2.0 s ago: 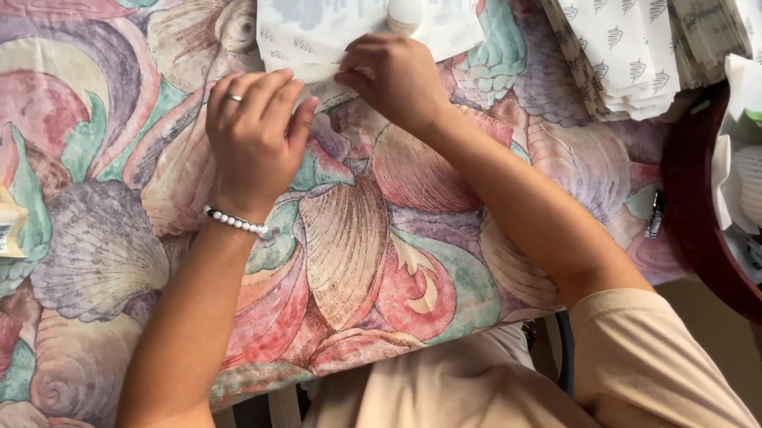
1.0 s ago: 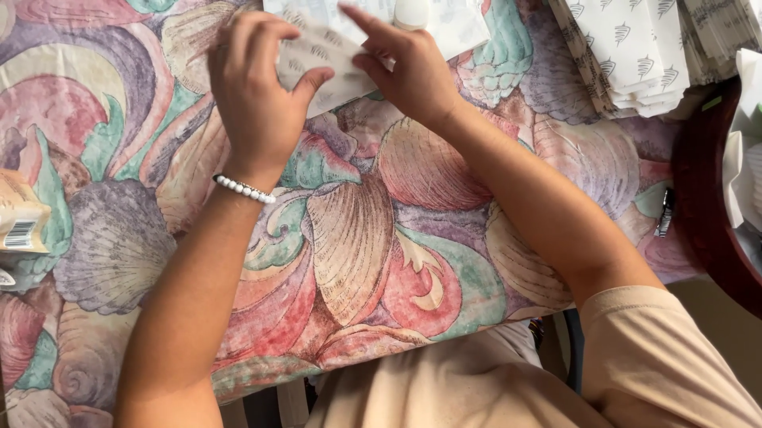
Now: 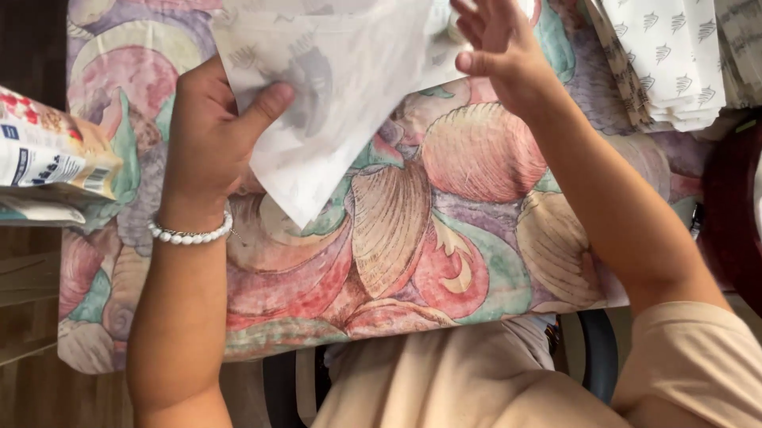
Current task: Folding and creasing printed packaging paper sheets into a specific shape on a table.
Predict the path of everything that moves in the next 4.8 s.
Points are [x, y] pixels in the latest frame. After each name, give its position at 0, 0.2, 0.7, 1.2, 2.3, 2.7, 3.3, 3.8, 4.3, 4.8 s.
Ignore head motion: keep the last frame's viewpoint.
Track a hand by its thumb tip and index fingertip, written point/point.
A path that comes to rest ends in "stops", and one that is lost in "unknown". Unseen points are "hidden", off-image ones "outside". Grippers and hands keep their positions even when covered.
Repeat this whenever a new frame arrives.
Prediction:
white printed packaging paper sheets: [333, 83] [347, 117] [380, 106] [393, 115] [390, 107] [394, 108] [389, 113] [430, 236] [426, 226] [429, 216]
left hand: [291, 84]/[288, 58] [270, 84]/[270, 54] [303, 112]/[288, 123] [315, 120]/[318, 112] [294, 131]/[258, 110] [300, 135]/[266, 113] [303, 140]/[306, 134] [330, 176]/[328, 147] [348, 158]/[353, 151] [356, 143]/[343, 113]
right hand: [458, 63]/outside [435, 110]/[447, 20] [474, 118]/[532, 34] [490, 113]/[547, 34] [477, 123]/[537, 57] [484, 92]/[515, 43] [431, 65]/[437, 73] [421, 160]/[417, 163] [418, 154]/[414, 160] [426, 145]/[422, 148]

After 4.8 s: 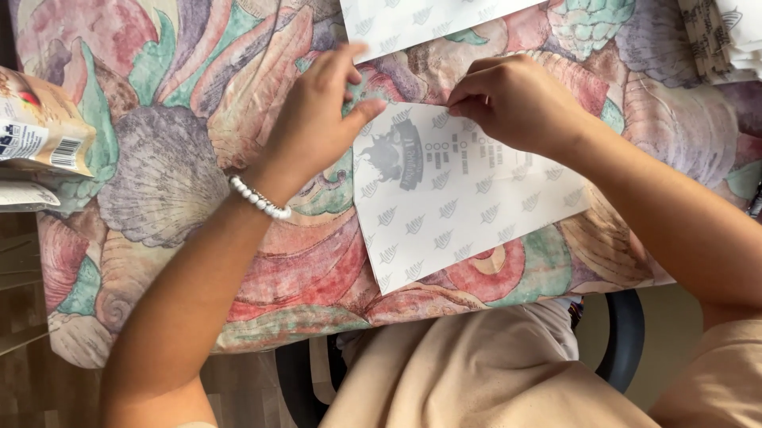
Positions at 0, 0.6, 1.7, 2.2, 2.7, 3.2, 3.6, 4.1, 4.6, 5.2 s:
white printed packaging paper sheets: [458, 188] [455, 154] [462, 192] [442, 93] [447, 73] [448, 123] [452, 175] [452, 178] [449, 179] [450, 184]
left hand: [373, 103]/[357, 65] [374, 122]/[383, 105] [392, 125]/[378, 82] [347, 99]/[338, 68] [345, 90]/[342, 104] [360, 138]/[367, 102] [372, 97]/[379, 78] [368, 92]/[375, 88] [369, 93]/[373, 92] [372, 97]/[368, 105]
right hand: [456, 103]/[452, 107] [472, 78]/[476, 79] [459, 104]/[454, 110] [573, 121]/outside [568, 55]/outside [537, 46]/[544, 58] [473, 95]/[464, 98] [466, 97]/[460, 102] [472, 109]/[444, 97] [482, 106]/[428, 102]

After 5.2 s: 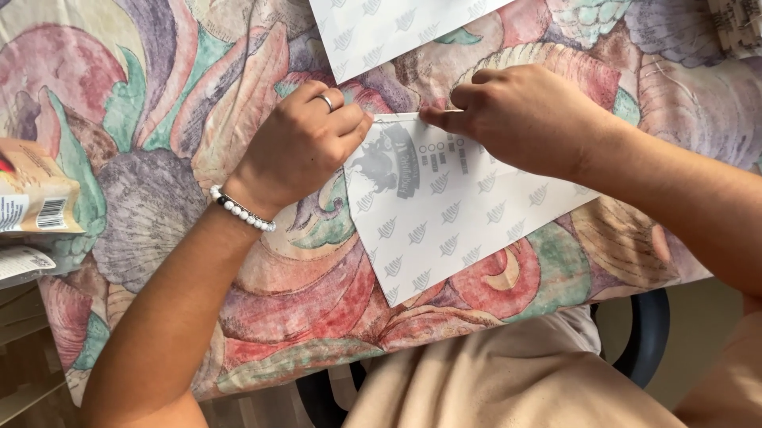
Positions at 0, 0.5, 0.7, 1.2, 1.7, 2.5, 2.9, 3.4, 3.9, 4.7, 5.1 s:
left hand: [361, 113]/[358, 122] [348, 127]/[351, 117] [313, 126]/[329, 110] [376, 207]/[380, 171] [377, 206]/[380, 166] [377, 190]/[375, 163] [377, 182]/[378, 150] stops
right hand: [483, 108]/[423, 109] [480, 110]/[421, 110] [482, 110]/[422, 109] [478, 110]/[422, 102] [446, 125]/[421, 98] [435, 116]/[423, 109] [434, 110]/[423, 105] [428, 108]/[418, 108] [423, 106]/[415, 106] [404, 111]/[394, 106] [398, 116]/[404, 118]

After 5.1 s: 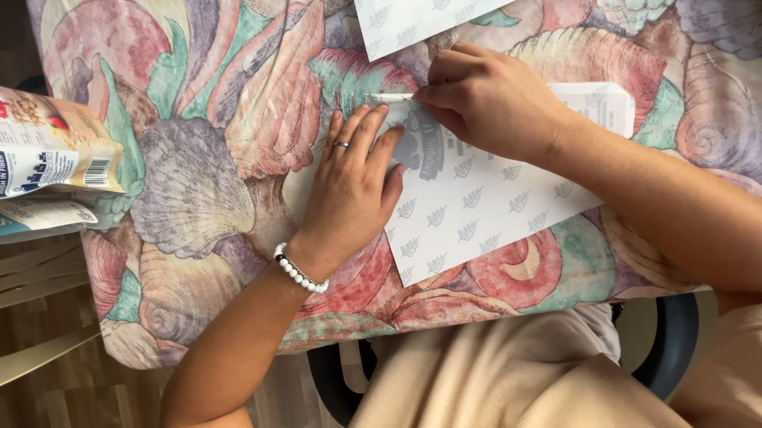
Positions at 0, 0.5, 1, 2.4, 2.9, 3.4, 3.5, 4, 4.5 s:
left hand: [399, 164]/[401, 132] [400, 163]/[397, 114] [399, 167]/[406, 106] [380, 113]/[413, 88] [381, 128]/[418, 91] [374, 128]/[430, 93] [379, 128]/[430, 94] [400, 127]/[437, 89] [393, 133]/[461, 90]
right hand: [423, 100]/[428, 102] [428, 105]/[431, 104] [437, 103]/[433, 105] [474, 106]/[465, 105] [571, 101]/[536, 88] [583, 96]/[509, 96] [582, 96]/[507, 95] [592, 110]/[545, 86] [579, 104]/[514, 89]

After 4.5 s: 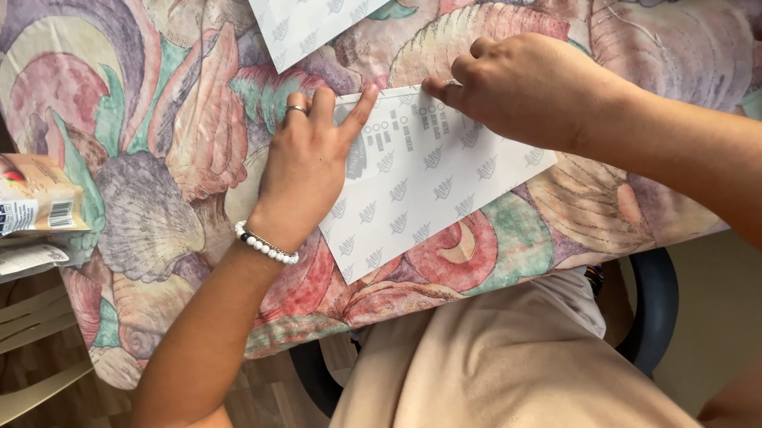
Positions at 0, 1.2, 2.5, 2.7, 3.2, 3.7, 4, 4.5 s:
white printed packaging paper sheets: [423, 166] [424, 166] [415, 164] [421, 163] [419, 166] [407, 164] [415, 164] [414, 171]
left hand: [318, 138]/[372, 86] [339, 132]/[388, 88] [320, 143]/[360, 90] [334, 142]/[367, 93] [335, 138]/[363, 86] [339, 133]/[362, 89] [332, 140]/[339, 100] [360, 144]/[352, 93]
right hand: [489, 81]/[426, 76] [498, 77]/[426, 76] [494, 131]/[480, 100] [545, 97]/[537, 75] [452, 108]/[437, 87] [402, 109]/[381, 92] [517, 98]/[486, 90] [403, 108]/[389, 98]

